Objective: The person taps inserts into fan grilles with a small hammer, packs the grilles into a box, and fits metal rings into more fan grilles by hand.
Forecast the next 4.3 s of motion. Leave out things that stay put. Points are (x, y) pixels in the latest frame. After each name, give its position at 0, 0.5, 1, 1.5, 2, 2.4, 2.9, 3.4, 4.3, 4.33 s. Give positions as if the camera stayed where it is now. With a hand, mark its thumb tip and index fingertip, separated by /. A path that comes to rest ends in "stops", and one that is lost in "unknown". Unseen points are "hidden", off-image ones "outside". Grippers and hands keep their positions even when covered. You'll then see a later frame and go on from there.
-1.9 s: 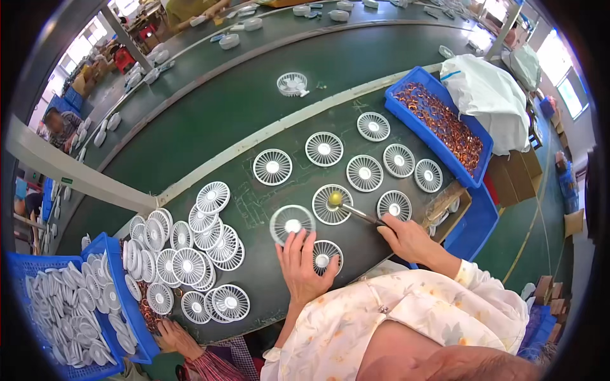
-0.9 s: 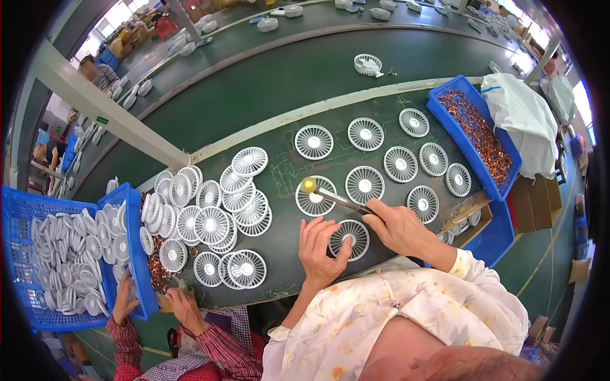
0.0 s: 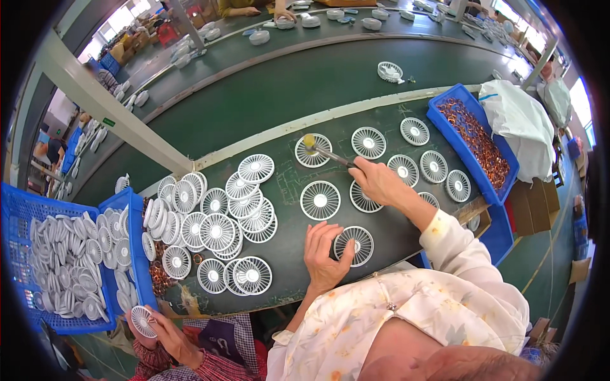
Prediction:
small hammer with yellow head: (334, 156) (379, 249) (385, 243) (430, 199) (399, 201) (392, 217) (373, 215) (363, 226) (366, 223) (367, 220)
white round fan grille: (320, 200) (320, 200) (320, 200) (376, 182) stops
white round fan grille: (353, 247) (358, 241) (358, 241) (410, 189) stops
white round fan grille: (237, 277) (237, 277) (237, 277) (237, 277) (254, 267) (333, 210) (343, 167) stops
white round fan grille: (253, 275) (253, 275) (253, 275) (253, 275) (278, 270) (356, 229) (330, 263) (339, 208) stops
left hand: (350, 242)/(340, 231) (308, 237)/(305, 224) (344, 228)/(314, 199) (401, 205)/(382, 173) (294, 268)/(270, 255) (364, 240)/(360, 211) (345, 269)/(329, 242) (348, 273)/(316, 244) (302, 267)/(264, 258) (292, 268)/(254, 261)
right hand: (353, 171)/(359, 170) (403, 259)/(405, 249) (404, 255)/(410, 249) (436, 221)/(436, 230) (408, 225)/(406, 231) (404, 240)/(405, 240) (387, 235)/(389, 229) (383, 236)/(389, 231) (386, 234)/(393, 231) (386, 231)/(392, 228)

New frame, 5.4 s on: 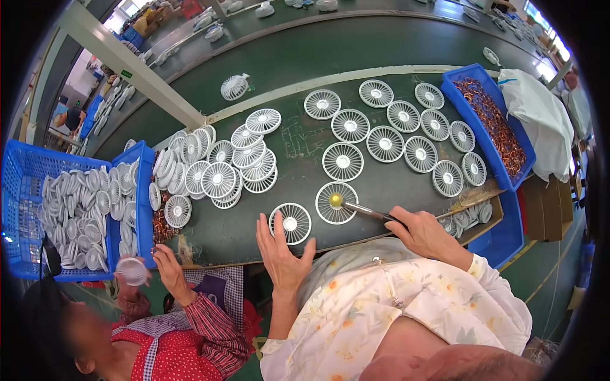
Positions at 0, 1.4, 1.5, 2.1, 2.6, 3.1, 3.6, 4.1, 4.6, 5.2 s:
small hammer with yellow head: (364, 210) (323, 220) (353, 191) (507, 163) (512, 177) stops
white round fan grille: (322, 105) (322, 105) (322, 105) (322, 105) (322, 105) (324, 104) (348, 133) (472, 221) hidden hidden
white round fan grille: (448, 178) (448, 178) (448, 178) (448, 178) (446, 173) (416, 150) (376, 149) (472, 234) hidden hidden
white round fan grille: (385, 144) (385, 144) (385, 144) (385, 144) (385, 144) (385, 144) (377, 150) (475, 233) hidden hidden
white round fan grille: (420, 154) (420, 154) (420, 154) (420, 154) (420, 154) (412, 150) (373, 150) (471, 234) hidden hidden
white round fan grille: (350, 126) (350, 126) (350, 126) (350, 126) (350, 126) (350, 126) (352, 136) (470, 221) hidden hidden
white round fan grille: (342, 162) (342, 162) (342, 162) (342, 162) (348, 165) (322, 103) (346, 132) (470, 221) hidden hidden
white round fan grille: (336, 203) (336, 203) (336, 203) (345, 208) (352, 165) (325, 99) (356, 127) (479, 219) hidden hidden
white round fan grille: (290, 224) (301, 224) (296, 228) (336, 204) (348, 167) (322, 99) (352, 126) (478, 219) hidden hidden
left hand: (308, 239)/(279, 214) (318, 233)/(275, 205) (311, 237)/(272, 210) (348, 222)/(325, 178) (354, 184)/(338, 142) (332, 115)/(310, 83) (356, 147)/(346, 106) (459, 229)/(481, 198) (475, 211)/(491, 197) (431, 109)/(425, 80)
right hand: (389, 227)/(397, 221) (356, 231)/(360, 224) (383, 214)/(384, 207) (494, 168)/(507, 158) (426, 176)/(440, 150) (402, 164)/(413, 133) (368, 171)/(376, 139) (467, 234)/(479, 220) (491, 223)/(490, 222) (455, 169)/(477, 154)

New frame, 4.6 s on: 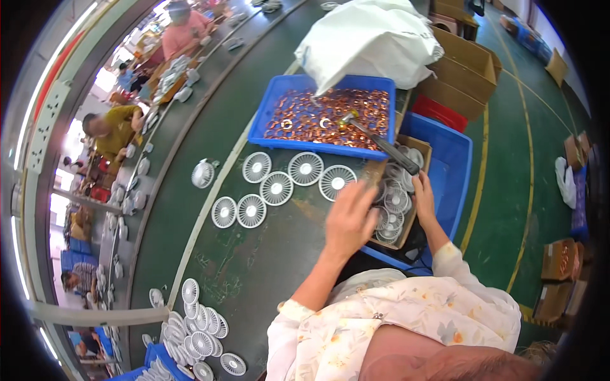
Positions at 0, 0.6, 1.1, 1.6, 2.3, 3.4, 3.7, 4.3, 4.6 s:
cardboard box of grilles: (397, 195) (398, 187) (398, 187) (398, 187) (398, 187) (397, 195) (413, 189) (505, 170) (423, 110)
white round fan grille: (224, 211) (224, 211) (224, 211) (244, 203) (396, 216) hidden hidden hidden hidden
white round fan grille: (256, 168) (254, 165) (238, 193) (242, 202) (396, 216) hidden hidden hidden hidden
white round fan grille: (276, 189) (276, 189) (239, 194) (243, 203) (397, 216) hidden hidden hidden hidden
white round fan grille: (305, 169) (305, 169) (303, 171) (308, 184) (404, 200) hidden hidden hidden hidden
white round fan grille: (337, 183) (335, 184) (305, 169) (311, 185) (404, 200) hidden hidden hidden hidden
white round fan grille: (251, 211) (251, 211) (251, 211) (251, 202) (396, 216) hidden hidden hidden hidden
left hand: (371, 211)/(370, 188) (269, 170)/(246, 153) (255, 198)/(229, 178) (257, 207)/(227, 188) (390, 231)/(411, 196) (351, 257)/(354, 248) (351, 254)/(353, 246) (353, 259)/(356, 251) (343, 273)/(344, 266)
right hand: (413, 177)/(416, 171) (324, 198)/(328, 166) (298, 187)/(297, 157) (305, 202)/(303, 174) (411, 194)/(403, 189) (410, 218)/(411, 207) (438, 219)/(437, 214) (534, 242)/(534, 228) (526, 194)/(523, 168)

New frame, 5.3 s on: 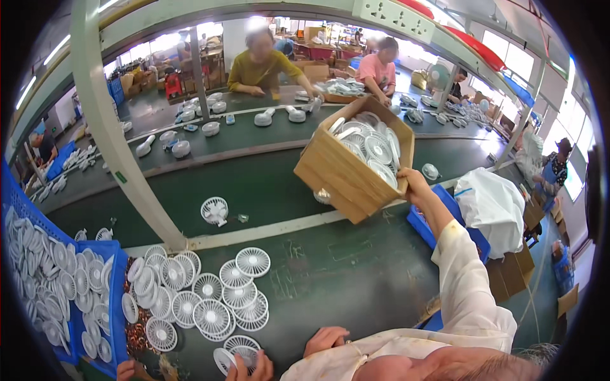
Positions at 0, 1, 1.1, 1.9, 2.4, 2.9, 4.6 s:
cardboard box of grilles: (357, 157) (414, 160) stops
left hand: (345, 337)/(348, 328) (335, 335)/(336, 330) (336, 332)/(336, 327) outside outside outside unknown
right hand: (397, 174)/(394, 174) (352, 221)/(346, 226) (350, 251)/(344, 255) (464, 347)/(522, 268) (459, 332)/(509, 255) (458, 320)/(508, 243) (470, 292)/(518, 219)

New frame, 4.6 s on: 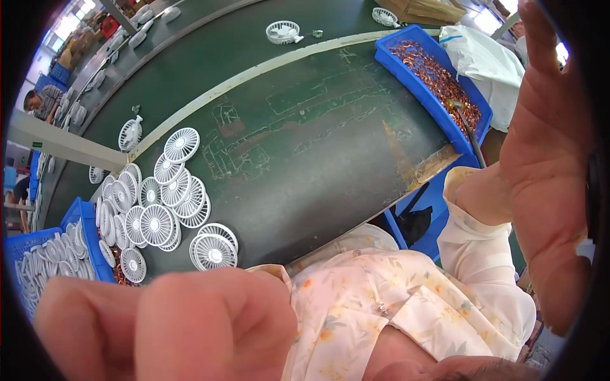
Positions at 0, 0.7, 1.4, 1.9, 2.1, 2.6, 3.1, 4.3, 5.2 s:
white round fan grille: hidden (174, 271) (174, 271) (175, 273) (175, 271) (193, 252) (274, 141) (279, 127) (279, 127)
white round fan grille: (215, 254) (215, 254) (215, 254) (215, 254) (213, 256) (233, 245) (327, 160) (374, 133) (370, 151)
white round fan grille: (208, 252) (208, 252) (208, 252) (208, 252) (206, 256) (228, 244) (314, 169) (345, 110) (345, 110)
white round fan grille: (218, 237) (218, 237) (218, 237) (218, 237) (218, 237) (228, 230) (314, 178) (291, 190) (287, 192)

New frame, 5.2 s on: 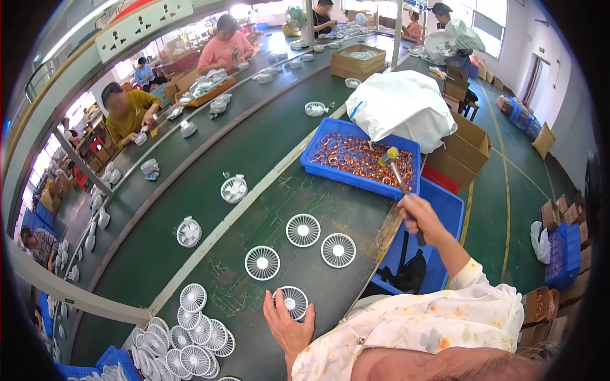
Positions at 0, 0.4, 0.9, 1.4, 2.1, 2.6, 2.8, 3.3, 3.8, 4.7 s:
small hammer with yellow head: (402, 186) (373, 244) (359, 257) (324, 225) (281, 261) (298, 271) (313, 296) (320, 285) (321, 248) (328, 290)
white round fan grille: (290, 304) (292, 301) (292, 301) (294, 299) (295, 298) (295, 297) (295, 296) (297, 287) (302, 250) (302, 250)
white round fan grille: outside outside outside outside outside outside outside outside (257, 367) (291, 302)
white round fan grille: hidden hidden hidden hidden hidden hidden hidden outside (237, 373) (256, 313)
left hand: (310, 308)/(279, 291) (312, 305)/(280, 287) (312, 304)/(278, 287) (314, 304)/(278, 287) (314, 303)/(274, 286) (313, 302)/(268, 286) (312, 302)/(265, 286) (315, 308)/(271, 295) (292, 355)/(247, 360) (325, 302)/(287, 285)
right hand: (405, 199)/(402, 208) (386, 266)/(382, 261) (376, 267)/(381, 266) (345, 234)/(351, 233) (305, 266)/(311, 262) (325, 277)/(332, 273) (341, 295)/(345, 289) (344, 284)/(348, 278) (345, 261)/(348, 265) (353, 292)/(357, 286)

